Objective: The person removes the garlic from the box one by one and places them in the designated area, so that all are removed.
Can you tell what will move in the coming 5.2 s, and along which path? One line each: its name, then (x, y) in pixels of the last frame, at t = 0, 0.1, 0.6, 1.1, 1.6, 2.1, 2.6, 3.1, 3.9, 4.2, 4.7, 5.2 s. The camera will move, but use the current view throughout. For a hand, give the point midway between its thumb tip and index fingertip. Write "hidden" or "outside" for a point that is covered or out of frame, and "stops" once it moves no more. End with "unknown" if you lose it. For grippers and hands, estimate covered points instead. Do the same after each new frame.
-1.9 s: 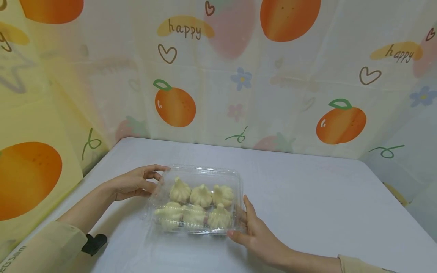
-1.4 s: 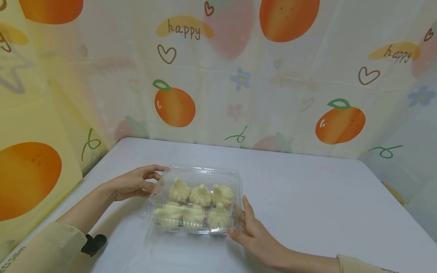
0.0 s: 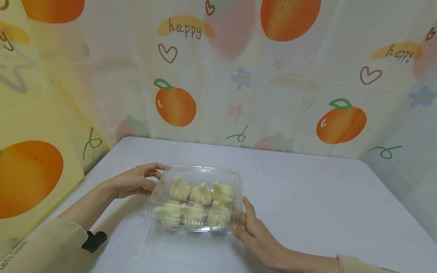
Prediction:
clear plastic clamshell box: (197, 199) (197, 199) (197, 199) (196, 199) (196, 199) (196, 199) (195, 199) (195, 198) (196, 194) (196, 189) (196, 185) (197, 185)
right hand: (233, 208) (233, 208) (233, 209) (233, 208) (234, 208) (234, 208) (236, 207) (235, 205) (237, 171) (236, 154) (234, 142) (235, 143)

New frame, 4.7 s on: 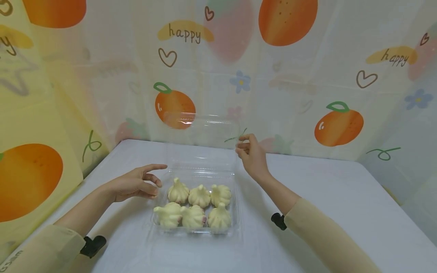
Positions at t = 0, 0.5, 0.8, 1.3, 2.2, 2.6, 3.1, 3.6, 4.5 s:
left hand: (159, 177) (160, 177) (160, 177) (162, 177) (164, 174) (171, 176) (171, 178) stops
right hand: (233, 144) (234, 145) (235, 149) (235, 156) (239, 148) (232, 149) (216, 168) (212, 198) (216, 213)

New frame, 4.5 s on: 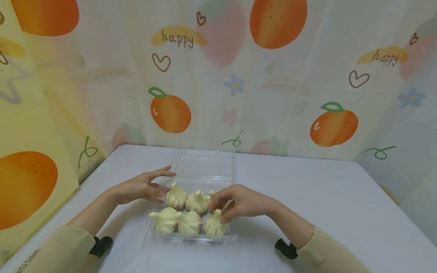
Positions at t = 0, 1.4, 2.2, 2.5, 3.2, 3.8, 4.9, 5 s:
white garlic bulb: (216, 224) (215, 221) (222, 201) (230, 189) (249, 171) (260, 166) (270, 172) (270, 172)
right hand: (211, 216) (212, 214) (222, 191) (230, 180) (249, 162) (260, 158) (269, 163) (270, 163)

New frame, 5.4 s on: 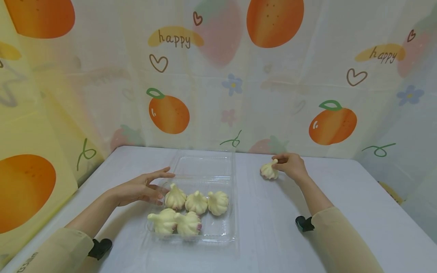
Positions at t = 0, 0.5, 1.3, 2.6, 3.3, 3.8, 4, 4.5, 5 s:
right hand: (268, 162) (268, 162) (269, 158) (243, 154) (209, 178) (193, 191) (187, 198) (176, 210) (173, 215)

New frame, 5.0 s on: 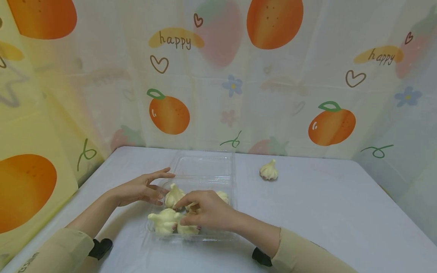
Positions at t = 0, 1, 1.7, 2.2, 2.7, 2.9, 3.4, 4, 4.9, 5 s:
white garlic bulb: (188, 227) (187, 226) (188, 225) (188, 222) (190, 214) (193, 208) (198, 199) (217, 176) (253, 155) (257, 154)
right hand: (174, 215) (176, 220) (177, 218) (178, 215) (182, 206) (186, 200) (194, 186) (214, 167) (251, 147) (255, 146)

